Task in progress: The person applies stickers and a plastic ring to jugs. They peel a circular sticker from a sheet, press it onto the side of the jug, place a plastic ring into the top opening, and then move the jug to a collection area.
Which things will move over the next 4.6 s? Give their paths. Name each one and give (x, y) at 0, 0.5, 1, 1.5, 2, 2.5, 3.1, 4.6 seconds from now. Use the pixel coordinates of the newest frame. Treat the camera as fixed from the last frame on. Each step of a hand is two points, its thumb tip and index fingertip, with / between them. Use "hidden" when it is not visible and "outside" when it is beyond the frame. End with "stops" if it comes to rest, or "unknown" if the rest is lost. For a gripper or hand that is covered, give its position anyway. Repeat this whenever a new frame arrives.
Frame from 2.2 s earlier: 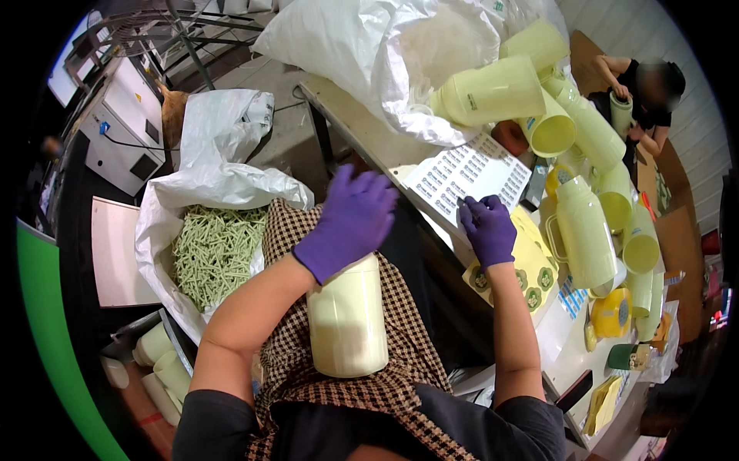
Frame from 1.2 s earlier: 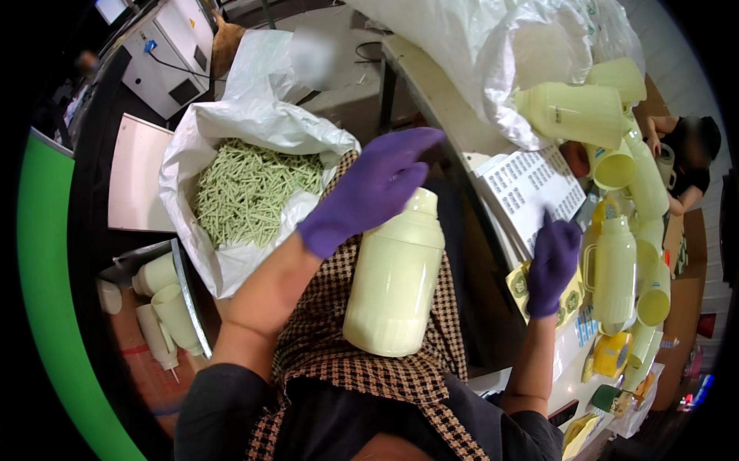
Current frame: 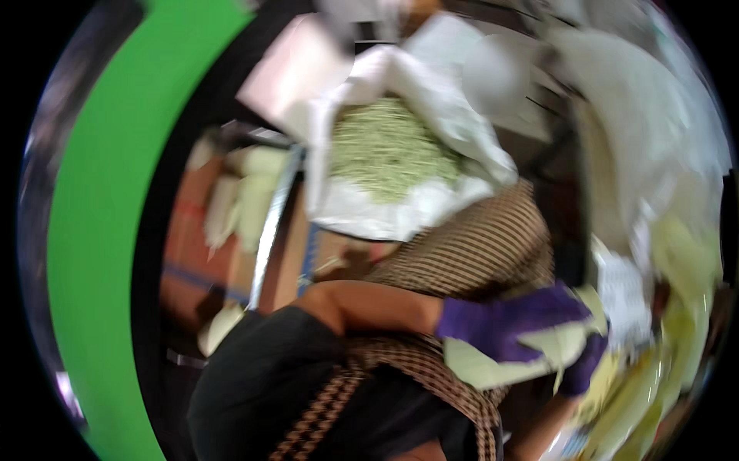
pale green plastic jug: (222, 328) (219, 323) (221, 335) (218, 333) (383, 241) (395, 235) (446, 230) (222, 210)
left hand: (539, 356)/(579, 316) (212, 294)/(206, 288) (246, 329)/(245, 316) (214, 331)/(212, 307) (383, 246)/(372, 193) (422, 277)/(420, 203) (447, 295)/(457, 249) (196, 239)/(209, 227)
right hand: (596, 334)/(595, 317) (638, 308)/(644, 303) (631, 292)/(635, 270) (530, 297)/(525, 284) (407, 262)/(417, 221) (455, 270)/(451, 246) (428, 292)/(432, 264) (596, 285)/(600, 268)

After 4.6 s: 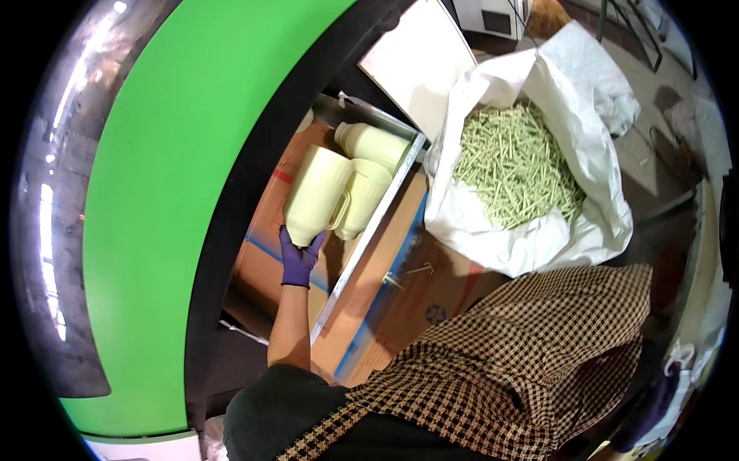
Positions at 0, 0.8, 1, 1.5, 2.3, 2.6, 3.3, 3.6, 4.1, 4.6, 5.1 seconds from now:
pale green plastic jug: (318, 194) (282, 222) (274, 229) (457, 260) (527, 281) (532, 291) (593, 327) (595, 331) (587, 339) (587, 348) (638, 378)
white plastic ring: hidden (670, 317) (635, 334) (541, 352) hidden hidden hidden hidden hidden hidden hidden
small blue sticker: hidden hidden hidden hidden hidden hidden hidden hidden (627, 420) (643, 354) hidden
left hand: (283, 220)/(300, 209) (288, 191)/(263, 187) (284, 235)/(265, 238) (442, 298)/(453, 247) (539, 358)/(588, 334) (539, 347)/(577, 317) (516, 401)/(533, 413) (529, 394)/(533, 417) (532, 390)/(532, 417) (532, 399)/(536, 422) (675, 359)/(677, 323)
right hand: (659, 377)/(668, 361) (653, 338)/(661, 330) (619, 353)/(626, 332) (539, 363)/(526, 344) (530, 342)/(543, 320) (527, 348)/(529, 338) outside outside (627, 425)/(627, 427) (643, 355)/(649, 355) (607, 443)/(616, 442)

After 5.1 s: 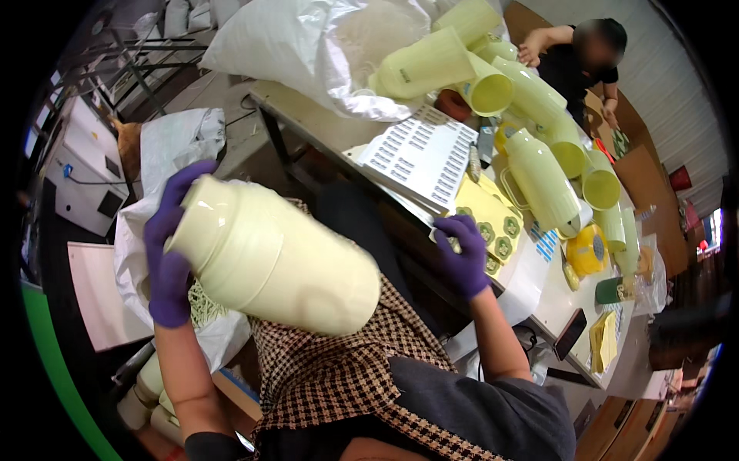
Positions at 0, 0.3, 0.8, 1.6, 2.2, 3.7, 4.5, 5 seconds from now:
pale green plastic jug: (275, 256) (311, 279) (323, 266) (323, 266) (323, 266) (311, 293) (326, 285) (326, 285)
round green sticker: hidden (508, 223) (508, 223) (505, 222) (563, 265) (343, 301) hidden hidden
left hand: (207, 244)/(221, 216) (251, 237)/(276, 221) (321, 166)/(333, 128) (486, 224)/(500, 197) (490, 206)/(508, 190) (298, 222)/(289, 226) (384, 177)/(397, 160) (396, 189)/(405, 182)
right hand: (436, 232)/(437, 221) (514, 228)/(522, 220) (508, 225)/(513, 221) (509, 225)/(512, 216) (565, 262)/(568, 263) (365, 257)/(368, 225) (452, 161)/(450, 146) (423, 164)/(428, 163)

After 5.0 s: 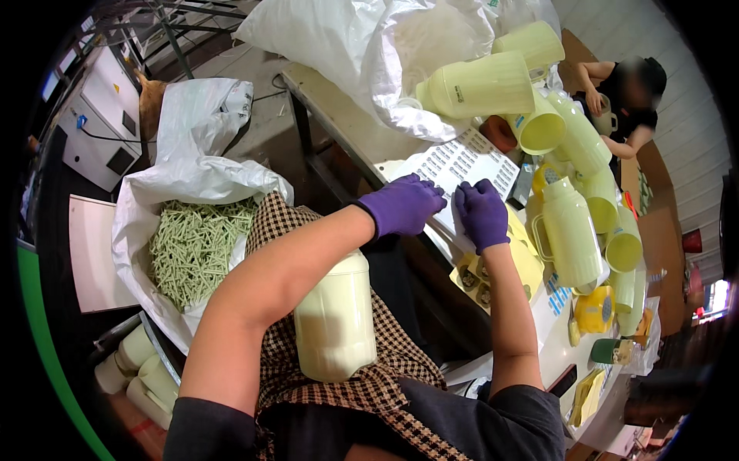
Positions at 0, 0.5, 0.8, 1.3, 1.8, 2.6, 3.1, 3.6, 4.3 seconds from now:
pale green plastic jug: (335, 309) (335, 309) (332, 303) (339, 300) (352, 303) hidden hidden hidden hidden
pale green plastic jug: (162, 381) (162, 381) (162, 381) (162, 381) (162, 381) (162, 381) (160, 397) (169, 348) (219, 308)
small printed label sticker: hidden (470, 169) (378, 260) (349, 288) (368, 296) hidden hidden hidden hidden
left hand: (426, 214)/(436, 208) (412, 201)/(425, 194) (309, 263)/(305, 217) (323, 284)/(311, 236) (342, 298)/(319, 241) (211, 420)/(214, 418) (185, 418)/(183, 411) (222, 364)/(195, 355) (289, 311)/(294, 288)
right hand: (459, 192)/(464, 191) (472, 176)/(472, 168) (401, 273)/(388, 259) (365, 301)/(350, 289) (457, 239)/(463, 204) unknown

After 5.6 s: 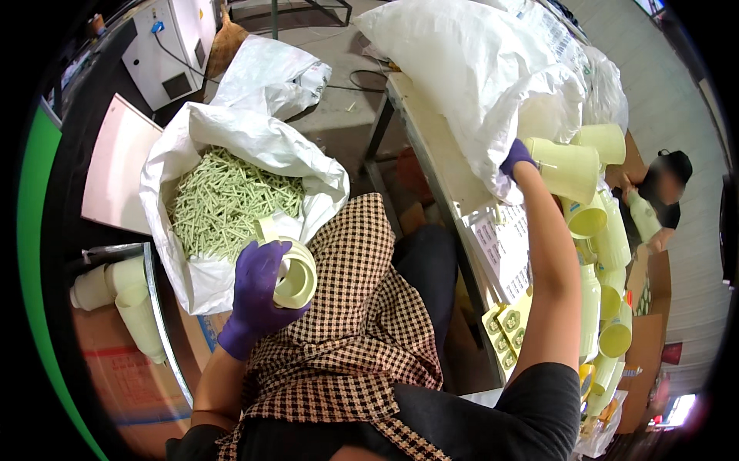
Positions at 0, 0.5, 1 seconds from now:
pale green plastic jug: (283, 269) (270, 280) (269, 283)
white plastic ring: hidden (439, 194) (352, 279)
left hand: (301, 294)/(284, 247) (301, 293)/(259, 250) (306, 303)/(259, 244)
right hand: (494, 157)/(493, 143) (463, 189)/(483, 154) (359, 298)/(350, 290)

